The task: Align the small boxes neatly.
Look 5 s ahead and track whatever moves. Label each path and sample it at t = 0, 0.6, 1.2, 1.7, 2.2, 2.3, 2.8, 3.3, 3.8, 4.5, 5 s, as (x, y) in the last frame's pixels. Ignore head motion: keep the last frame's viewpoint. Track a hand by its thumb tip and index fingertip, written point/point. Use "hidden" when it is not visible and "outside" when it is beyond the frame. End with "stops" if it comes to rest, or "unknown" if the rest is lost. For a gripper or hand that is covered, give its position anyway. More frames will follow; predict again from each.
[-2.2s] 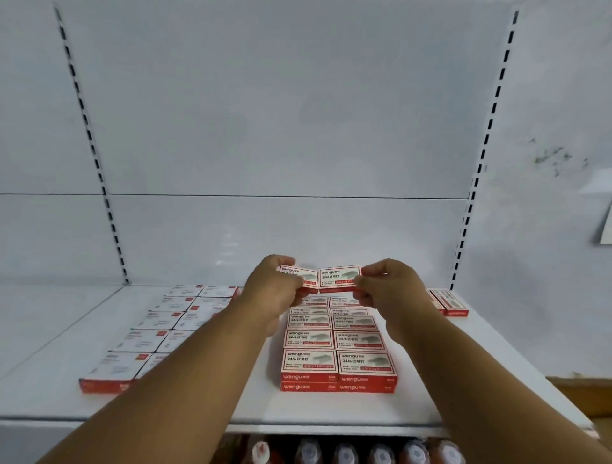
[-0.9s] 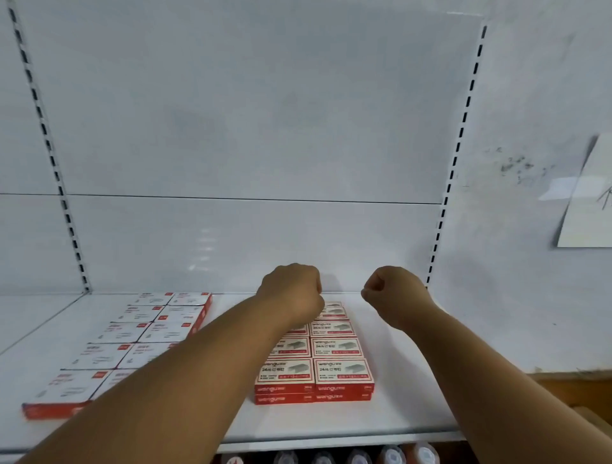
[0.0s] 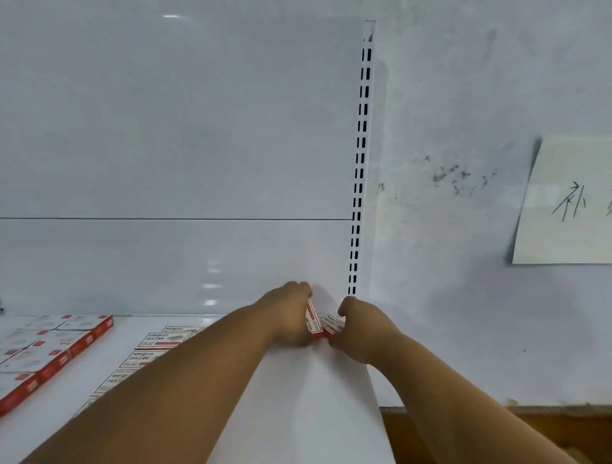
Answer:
small red and white staple box: (313, 319) (227, 277) (151, 300) (170, 324) (166, 326) (174, 325) (184, 326) (182, 325) (158, 329) stops
small red and white staple box: (332, 325) (271, 274) (210, 315) (209, 323) (201, 326) (202, 325) (202, 326) (203, 325) (208, 327) stops
left hand: (321, 339)/(311, 294) (236, 293)/(237, 262) (150, 299)/(156, 283) (163, 317)/(179, 315) (167, 323)/(186, 319) (167, 326)/(193, 311) (183, 323)/(199, 316) (187, 327)/(202, 318) (152, 313)/(163, 321) (150, 316)/(165, 328) (148, 319)/(153, 330)
right hand: (331, 334)/(341, 313) (277, 299)/(281, 277) (231, 309)/(232, 298) (232, 325)/(231, 321) (228, 300)/(215, 312) (220, 312)/(213, 319) (210, 321)/(206, 320) (208, 322)/(203, 321) (225, 298)/(231, 310) (211, 302)/(201, 329) (205, 301)/(195, 334)

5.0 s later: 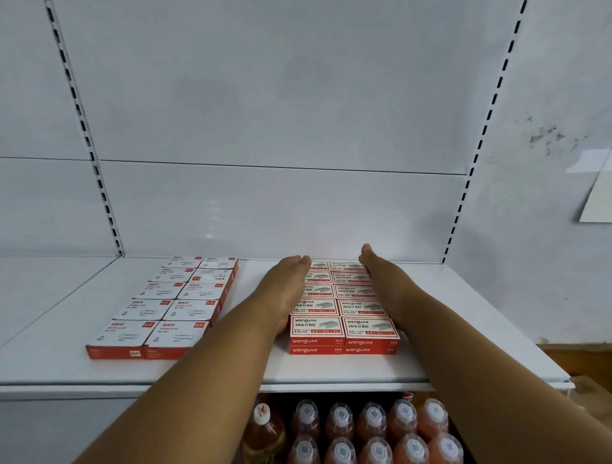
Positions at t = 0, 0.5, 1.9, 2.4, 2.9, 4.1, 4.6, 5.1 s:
left hand: (306, 257)/(316, 265) (306, 260)/(302, 259) (326, 340)/(328, 301) (323, 347)/(328, 316) (341, 340)/(347, 318) (296, 249)/(310, 265) (303, 245)/(317, 262) (312, 245)/(323, 267)
right hand: (364, 241)/(348, 270) (366, 247)/(352, 273) (365, 351)/(373, 320) (363, 349)/(371, 326) (357, 346)/(361, 329) (375, 244)/(368, 262) (367, 238)/(353, 259) (360, 239)/(346, 265)

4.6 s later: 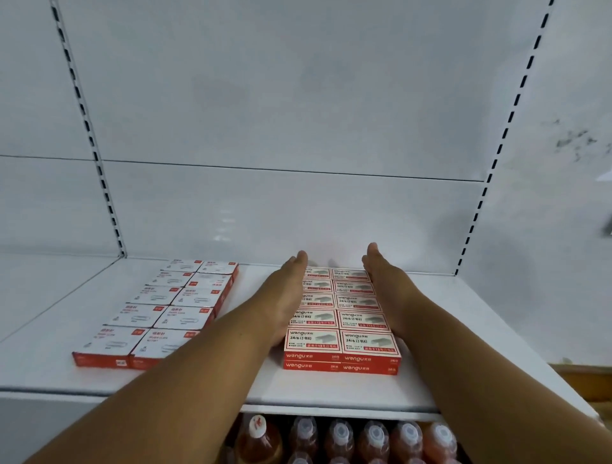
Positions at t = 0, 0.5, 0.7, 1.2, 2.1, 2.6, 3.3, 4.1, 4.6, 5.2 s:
left hand: (303, 252)/(319, 270) (313, 253)/(324, 276) (311, 257)/(314, 267) (318, 267)/(324, 268) (318, 261)/(322, 257) (302, 281)/(288, 294) (304, 278)/(290, 295) (301, 261)/(286, 278) (301, 258)/(289, 272) (310, 302)/(288, 327)
right hand: (372, 247)/(356, 269) (365, 248)/(349, 275) (357, 262)/(354, 267) (343, 273)/(344, 271) (347, 262)/(343, 266) (363, 287)/(383, 312) (364, 280)/(376, 302) (360, 267)/(376, 293) (361, 265)/(376, 289) (369, 299)/(390, 330)

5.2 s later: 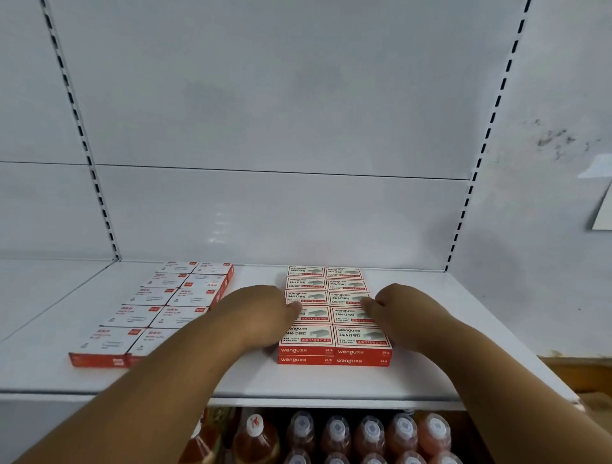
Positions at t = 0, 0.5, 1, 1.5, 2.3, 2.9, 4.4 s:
left hand: (303, 299)/(283, 325) (318, 299)/(297, 284) (338, 345)/(345, 299) (344, 338)/(336, 281) (349, 351)/(337, 287) (350, 350)/(338, 286) (294, 255)/(315, 278)
right hand: (361, 295)/(382, 324) (352, 308)/(363, 295) (352, 358)/(343, 322) (338, 332)/(340, 315) (333, 324)/(332, 301) (370, 317)/(363, 303) (359, 254)/(345, 272)

